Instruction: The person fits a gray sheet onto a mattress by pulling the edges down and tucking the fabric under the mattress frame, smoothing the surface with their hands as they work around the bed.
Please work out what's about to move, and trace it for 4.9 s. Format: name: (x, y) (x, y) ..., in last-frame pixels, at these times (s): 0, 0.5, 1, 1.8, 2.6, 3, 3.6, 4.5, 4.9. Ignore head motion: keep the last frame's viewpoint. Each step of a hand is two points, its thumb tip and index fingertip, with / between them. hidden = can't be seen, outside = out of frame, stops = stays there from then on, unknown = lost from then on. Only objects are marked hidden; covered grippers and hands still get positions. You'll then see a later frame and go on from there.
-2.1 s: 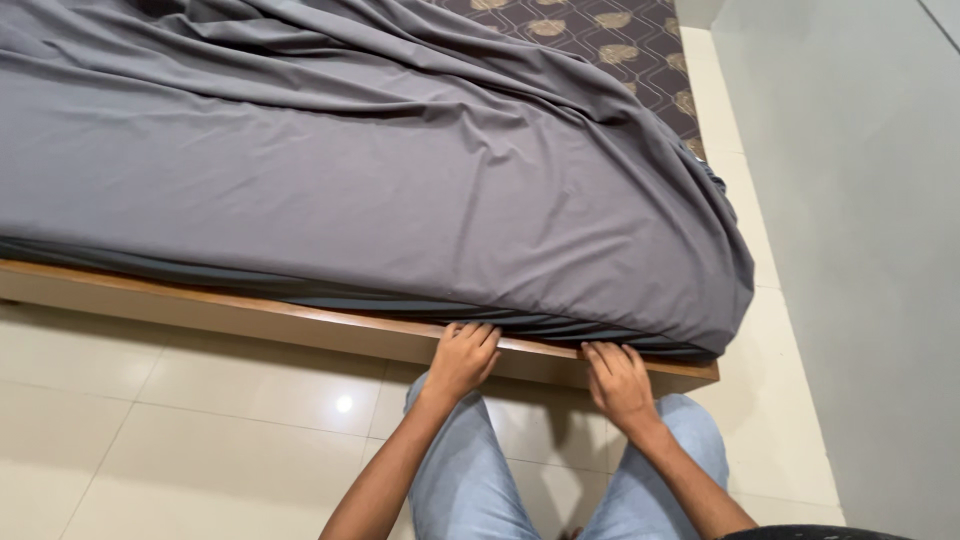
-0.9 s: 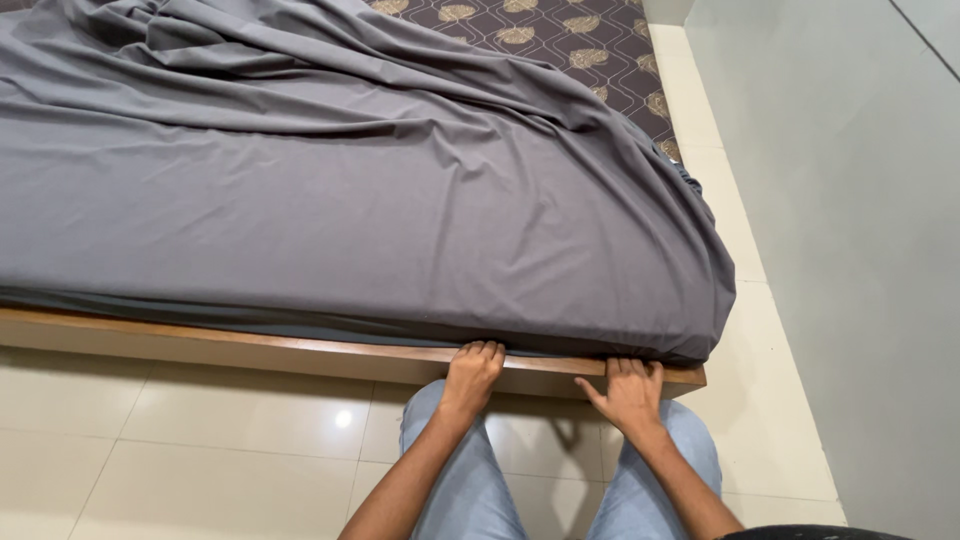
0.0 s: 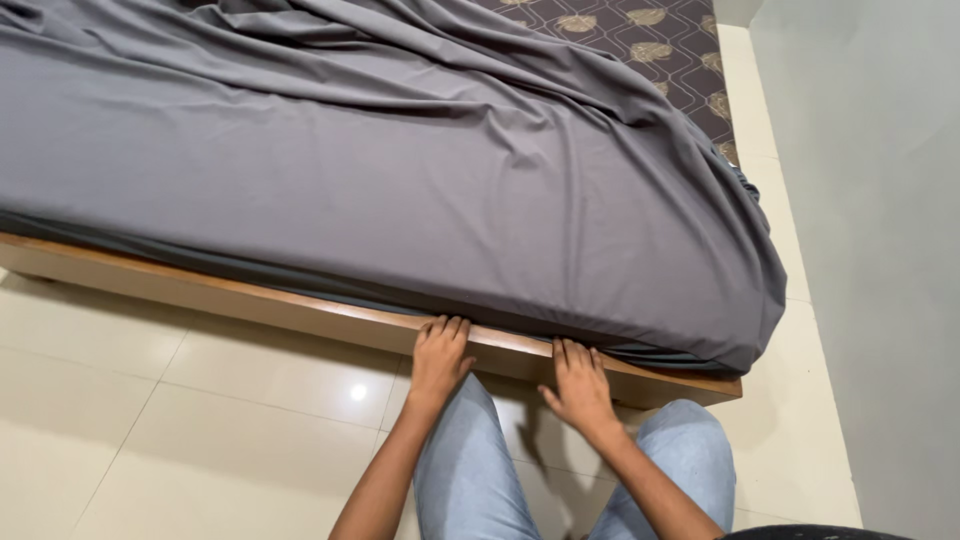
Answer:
gray fitted sheet: (390, 177) (385, 175) (365, 173) (405, 168) (446, 154) (444, 147) (489, 153) (538, 136) (529, 117)
left hand: (474, 359)/(467, 317) (464, 353)/(457, 327) (393, 340)/(378, 307) (489, 361)/(491, 335) (585, 265)/(563, 218) (607, 264)/(569, 214) (639, 245)/(583, 205) (667, 238)/(618, 189) (658, 242)/(614, 202)
right hand: (538, 382)/(557, 336) (520, 384)/(539, 335) (464, 376)/(473, 340) (565, 371)/(574, 357) (624, 312)/(625, 269) (648, 270)/(653, 227) (665, 234)/(661, 196) (674, 238)/(665, 195) (713, 145)/(712, 125)

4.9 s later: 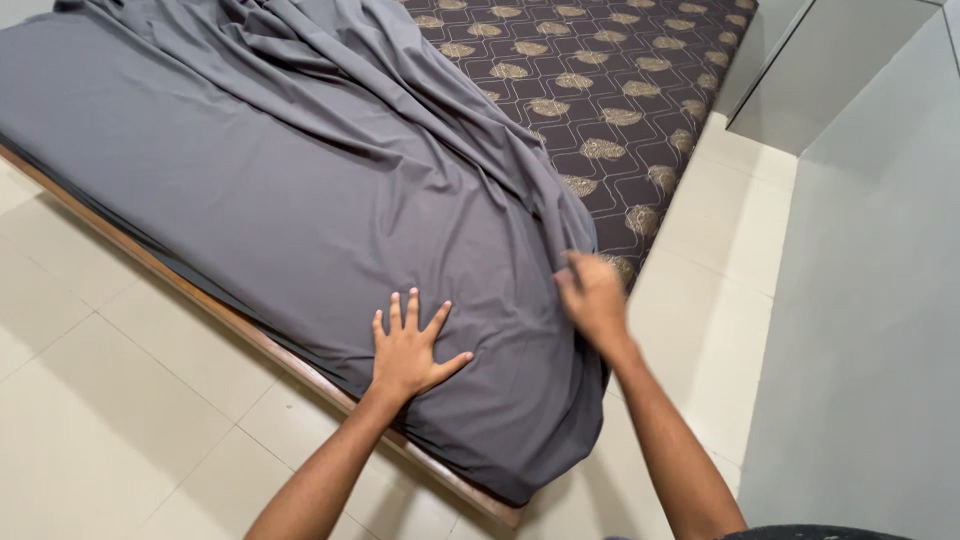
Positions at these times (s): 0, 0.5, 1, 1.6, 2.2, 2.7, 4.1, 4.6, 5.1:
gray fitted sheet: (353, 195) (345, 207) (365, 229) (405, 211) (439, 219) (433, 223) (403, 229) (436, 222) (418, 225)
left hand: (469, 357)/(444, 301) (465, 327)/(442, 284) (456, 326)/(435, 287) (455, 330)/(432, 287) (453, 317)/(415, 281) (464, 308)/(420, 276) (460, 310)/(418, 284) stops
right hand: (557, 275)/(568, 254) (507, 291)/(501, 268) (505, 288)/(504, 269) (584, 194)/(602, 168) (621, 194)/(631, 167) (622, 175)/(625, 169) (562, 189)/(550, 173) (606, 204)/(617, 177) (609, 207)/(611, 201)

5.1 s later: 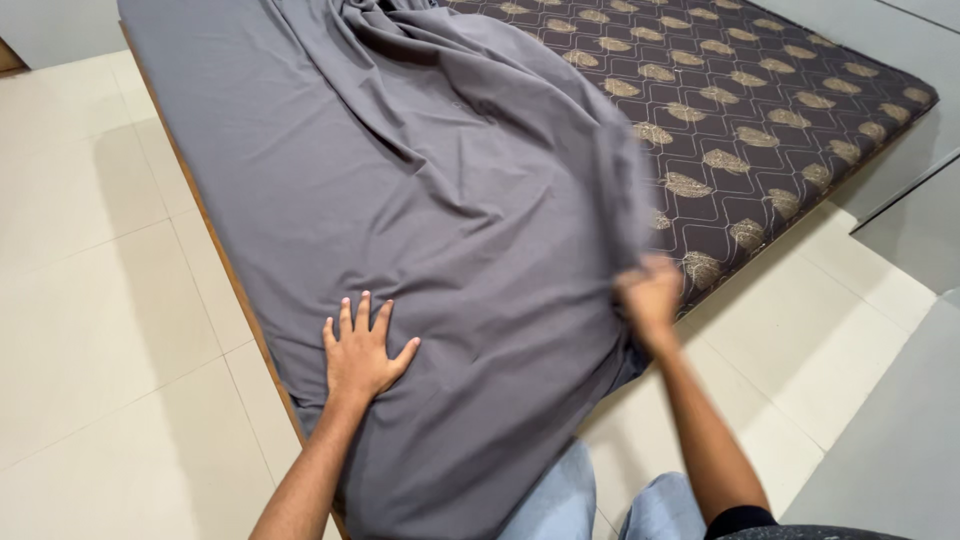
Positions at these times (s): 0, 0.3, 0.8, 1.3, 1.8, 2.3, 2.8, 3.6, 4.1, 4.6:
gray fitted sheet: (405, 240) (369, 236) (365, 230) (413, 225) (456, 264) (467, 246) (476, 235) (464, 243) (462, 257) (470, 254)
left hand: (414, 342)/(385, 301) (414, 340)/(384, 300) (411, 342)/(378, 300) (415, 351)/(383, 306) (403, 361)/(370, 313) (418, 361)/(374, 332) (424, 368)/(380, 338) (441, 390)/(401, 358) (406, 466)/(398, 463) (391, 500)/(386, 497)
right hand: (628, 277)/(633, 271) (534, 288)/(533, 285) (535, 277)/(531, 259) (690, 271)/(697, 234) (649, 257)/(672, 236) (636, 269)/(659, 255) (641, 269)/(662, 253) (701, 249)/(709, 250) (575, 333)/(579, 324) (581, 359)/(586, 349)

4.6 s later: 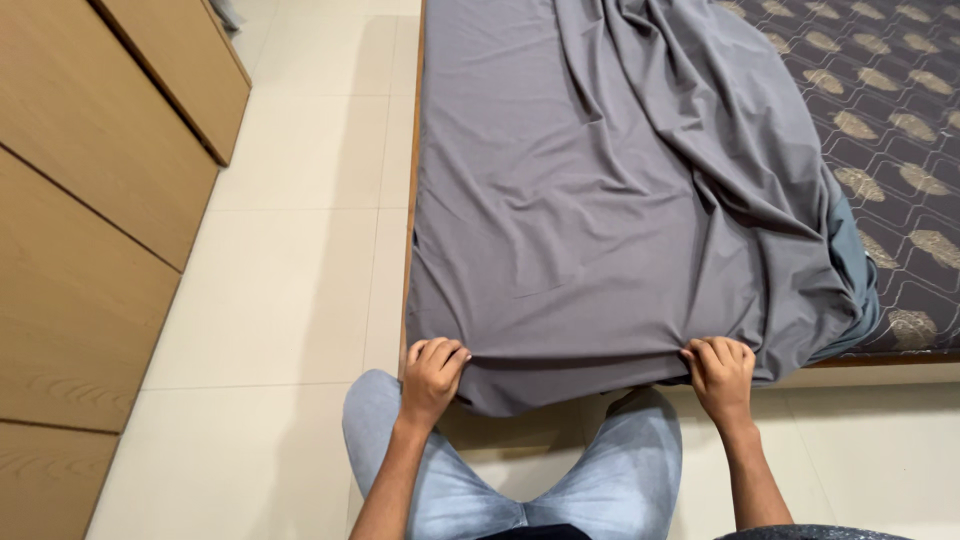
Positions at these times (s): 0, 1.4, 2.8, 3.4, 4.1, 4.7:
left hand: (467, 356)/(464, 351) (466, 383)/(470, 371) (469, 379)/(465, 351) (449, 387)/(437, 364) (489, 410)/(485, 384) (516, 424)/(515, 382)
right hand: (681, 352)/(692, 346) (532, 405)/(529, 385) (477, 407)/(476, 359) (459, 414)/(459, 367) (516, 428)/(526, 380) (522, 419)/(527, 376)

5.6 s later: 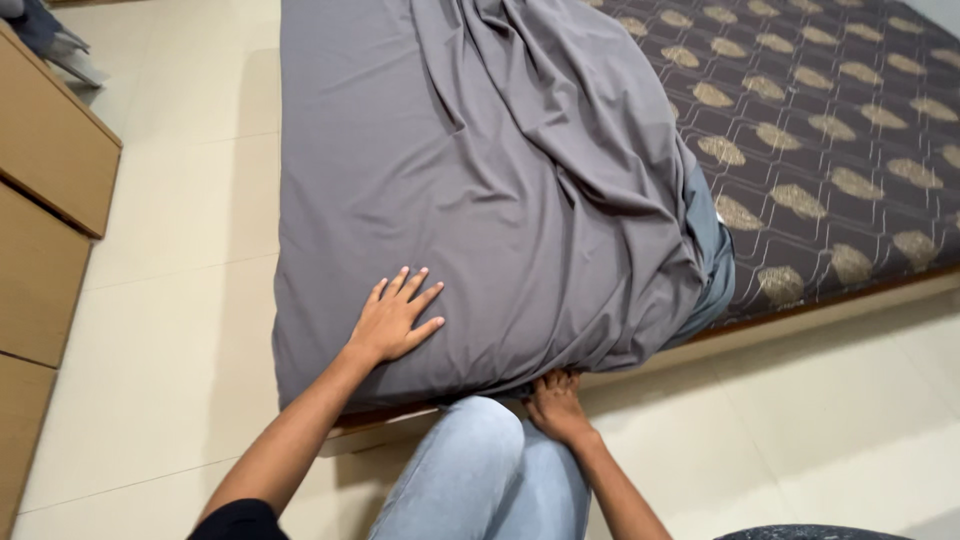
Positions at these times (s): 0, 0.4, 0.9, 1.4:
gray fitted sheet: (480, 202) (475, 193) (442, 177) (450, 183)
left hand: (443, 324)/(442, 284) (442, 322)/(443, 279) (461, 298)/(453, 253) (470, 279)/(456, 237)
right hand: (527, 405)/(535, 372) (560, 398)/(538, 376) (677, 259)/(701, 244) (737, 278)/(766, 273)

